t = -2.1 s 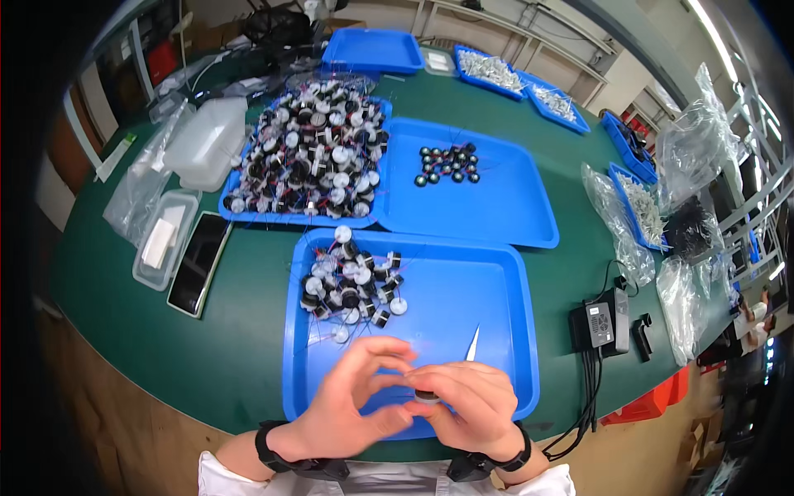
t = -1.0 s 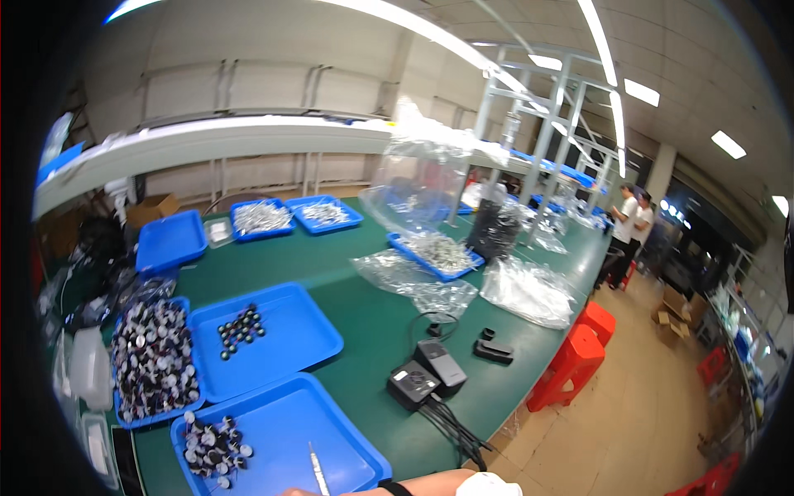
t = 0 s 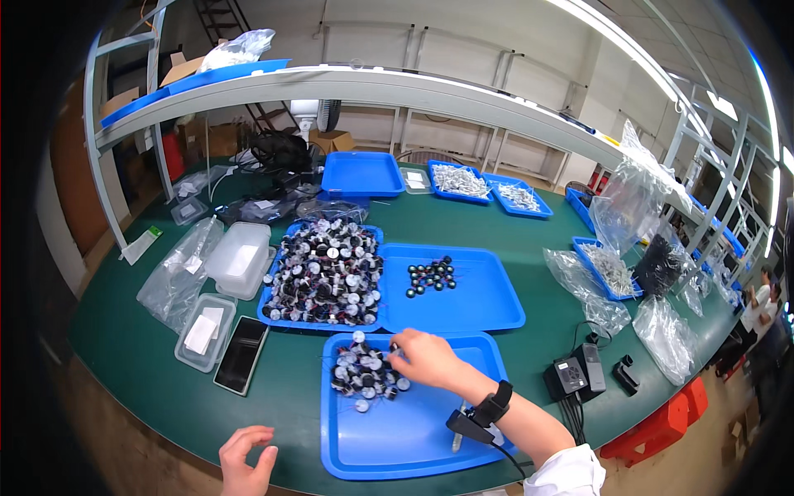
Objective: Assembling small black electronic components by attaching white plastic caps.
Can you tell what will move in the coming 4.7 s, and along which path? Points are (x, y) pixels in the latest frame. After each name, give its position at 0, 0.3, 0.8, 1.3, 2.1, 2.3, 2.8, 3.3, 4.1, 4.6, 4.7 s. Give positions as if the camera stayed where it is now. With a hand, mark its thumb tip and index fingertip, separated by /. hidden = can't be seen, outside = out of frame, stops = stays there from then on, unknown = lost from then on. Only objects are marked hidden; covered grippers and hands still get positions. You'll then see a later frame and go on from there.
small round black component: (393, 348) (418, 354) hidden hidden hidden hidden hidden hidden hidden hidden (701, 491)
black box and grey power bank with cables: (576, 374) (576, 374) (575, 372) (574, 370) (560, 373) (557, 374) (549, 376) (638, 389) (569, 413) (697, 406) (704, 404)
left hand: (274, 451)/(271, 437) (274, 432)/(274, 420) (264, 435)/(277, 412) (411, 485)/(431, 434) (546, 379)/(539, 382) (538, 381)/(536, 382) (543, 369)/(544, 376) (653, 396)/(643, 385) (581, 404)/(585, 408) (708, 377)/(703, 402) (716, 378)/(708, 398)
right hand: (395, 352)/(399, 341) (412, 364)/(415, 352) (516, 344)/(530, 327) (582, 376)/(607, 366) (555, 379)/(562, 382) (558, 384)/(553, 387) (580, 377)/(572, 382) (647, 390)/(643, 371) (624, 448)/(618, 454) outside (704, 493)/outside

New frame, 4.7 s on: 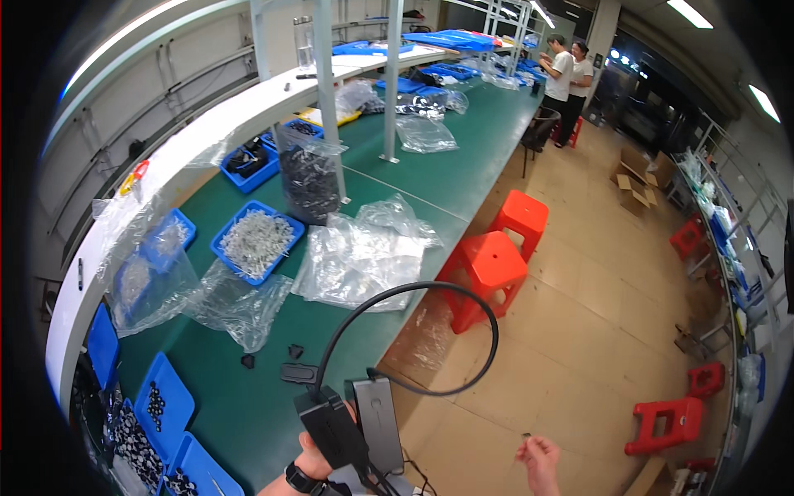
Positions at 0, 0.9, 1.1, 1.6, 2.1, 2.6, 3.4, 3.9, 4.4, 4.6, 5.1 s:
small round black component: (526, 435) (519, 206) (512, 165) hidden hidden hidden hidden hidden hidden hidden hidden
black box and grey power bank with cables: (352, 427) (453, 297) (450, 245) (411, 208) hidden hidden hidden hidden (380, 209) (381, 205) (392, 212)
yellow tray of white caps: (330, 117) (330, 117) (330, 117) (330, 117) hidden hidden hidden hidden (399, 151) (408, 150) (435, 156)
left hand: (306, 430)/(347, 424) (424, 299)/(447, 295) (420, 244)/(448, 244) (411, 209)/(415, 209) (365, 205)/(363, 207) (326, 195)/(324, 199) (361, 211)/(364, 217) (379, 205)/(383, 211) (387, 205)/(394, 210) (387, 201)/(395, 204) (398, 205)/(406, 205)
right hand: (533, 439)/(528, 441) (569, 179)/(567, 184) (508, 176)/(510, 181) (437, 126)/(436, 132) (359, 150)/(356, 140) (326, 151)/(328, 140) (375, 166)/(372, 159) (382, 163)/(384, 165) (408, 157)/(409, 154) (426, 154)/(424, 153) (477, 164)/(471, 160)

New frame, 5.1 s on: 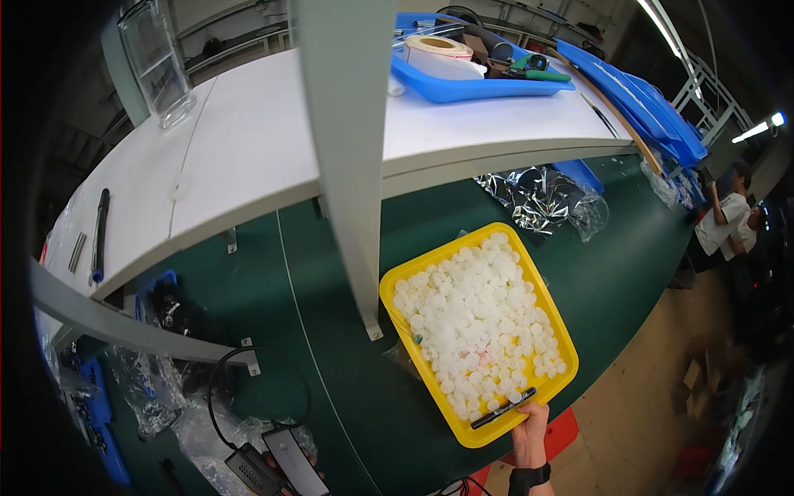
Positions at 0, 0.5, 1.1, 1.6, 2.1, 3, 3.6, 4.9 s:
black box and grey power bank with cables: (275, 466) outside outside hidden hidden hidden hidden (123, 469)
yellow tray of white caps: (478, 330) (445, 409) (236, 476) (147, 426) (146, 395) (127, 403) stops
left hand: (301, 450)/(331, 436) outside outside unknown
right hand: (521, 408)/(526, 382) (490, 464)/(491, 435) outside/(295, 483) (181, 440)/(176, 424) (162, 412)/(160, 399) (128, 409)/(117, 380) (130, 404)/(120, 385) (125, 399)/(114, 364)

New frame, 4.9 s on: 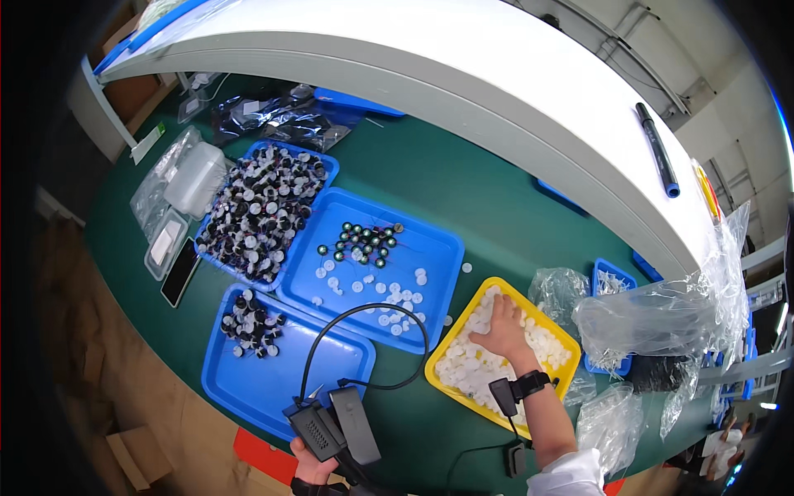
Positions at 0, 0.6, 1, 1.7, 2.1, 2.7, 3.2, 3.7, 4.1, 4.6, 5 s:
black box and grey power bank with cables: (336, 428) (330, 425) (327, 423) (320, 425) (323, 421) (317, 424) (314, 419) (345, 409) (373, 398) (391, 408) (446, 420)
yellow tray of white caps: (502, 357) (502, 357) (502, 357) (502, 357) (502, 357) (502, 357) (498, 356) (495, 361) (497, 367) (559, 395) (595, 460)
left hand: (297, 438)/(319, 414) (294, 434)/(321, 412) (288, 434)/(312, 412) (285, 435)/(306, 413) (287, 432)/(309, 411) (281, 434)/(301, 411) (274, 425)/(300, 405) (337, 376)/(367, 364) (344, 393)/(365, 373) (360, 428)/(363, 395) (416, 448)/(408, 414)
right hand: (471, 340)/(498, 294) (470, 335)/(482, 307) (495, 333)/(493, 324) (475, 299)/(482, 283) (472, 319)/(481, 293) (484, 331)/(481, 320) (558, 360)/(562, 356) (520, 408)/(517, 399) (511, 416)/(508, 413) (534, 461)/(539, 450) outside

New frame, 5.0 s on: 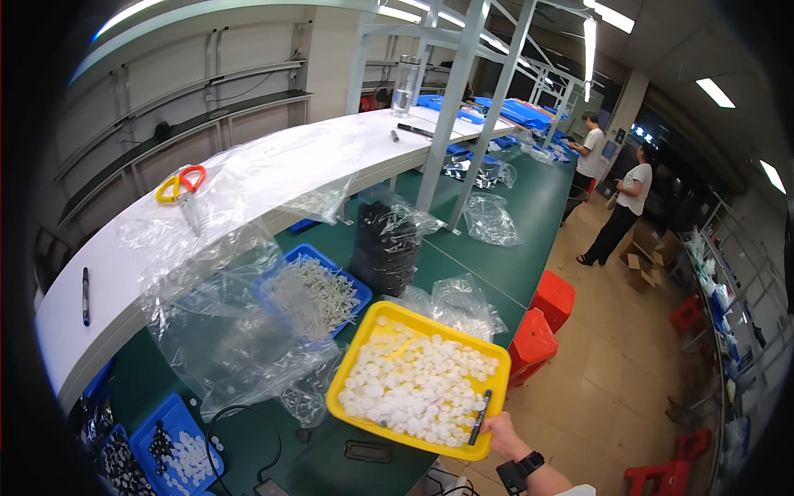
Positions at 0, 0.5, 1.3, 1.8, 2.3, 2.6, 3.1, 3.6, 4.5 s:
black box and grey power bank with cables: (270, 490) hidden hidden (405, 416) (405, 443) (349, 485) (289, 489) (294, 486) (310, 485)
yellow tray of white caps: (419, 379) (522, 269) (454, 200) (446, 192) (441, 198) stops
right hand: (482, 427)/(476, 414) (545, 315)/(544, 307) (466, 228)/(467, 226) (459, 209)/(454, 210) unknown

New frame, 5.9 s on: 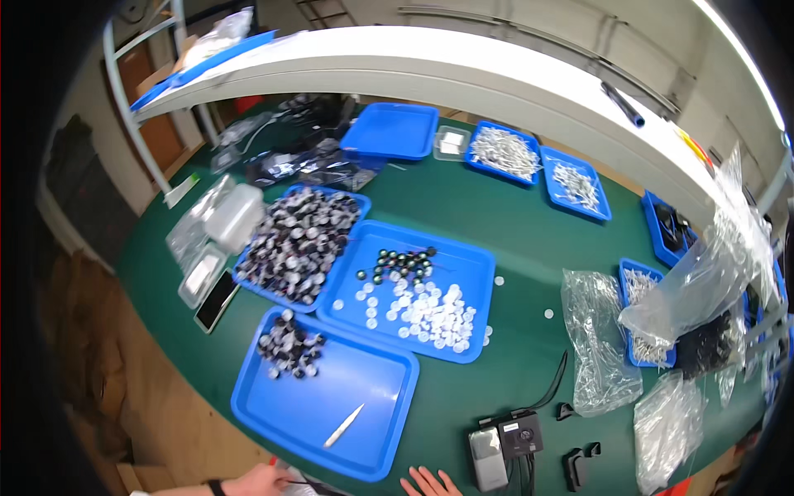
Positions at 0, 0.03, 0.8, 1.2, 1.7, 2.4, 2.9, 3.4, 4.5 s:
black box and grey power bank with cables: (506, 446) (506, 446) (506, 446) (506, 446) (506, 446) (516, 450) (495, 459) stops
round black component with green top: (361, 275) (361, 275) (361, 275) (361, 275) (361, 275) (361, 275) (361, 275) hidden (294, 369)
left hand: (289, 485)/(298, 481) (278, 478)/(286, 473) (310, 457)/(315, 457) (301, 482)/(307, 480) (294, 491)/(302, 493) (251, 390)/(249, 377) (242, 393)/(240, 376) (273, 354)/(281, 348) (260, 353)/(271, 343)
right hand: outside/(408, 481) outside/(408, 482) (365, 489)/(369, 482) outside/(380, 490) outside (499, 465)/(548, 440) (434, 411)/(453, 398) (380, 284)/(382, 271) (372, 318)/(375, 306)

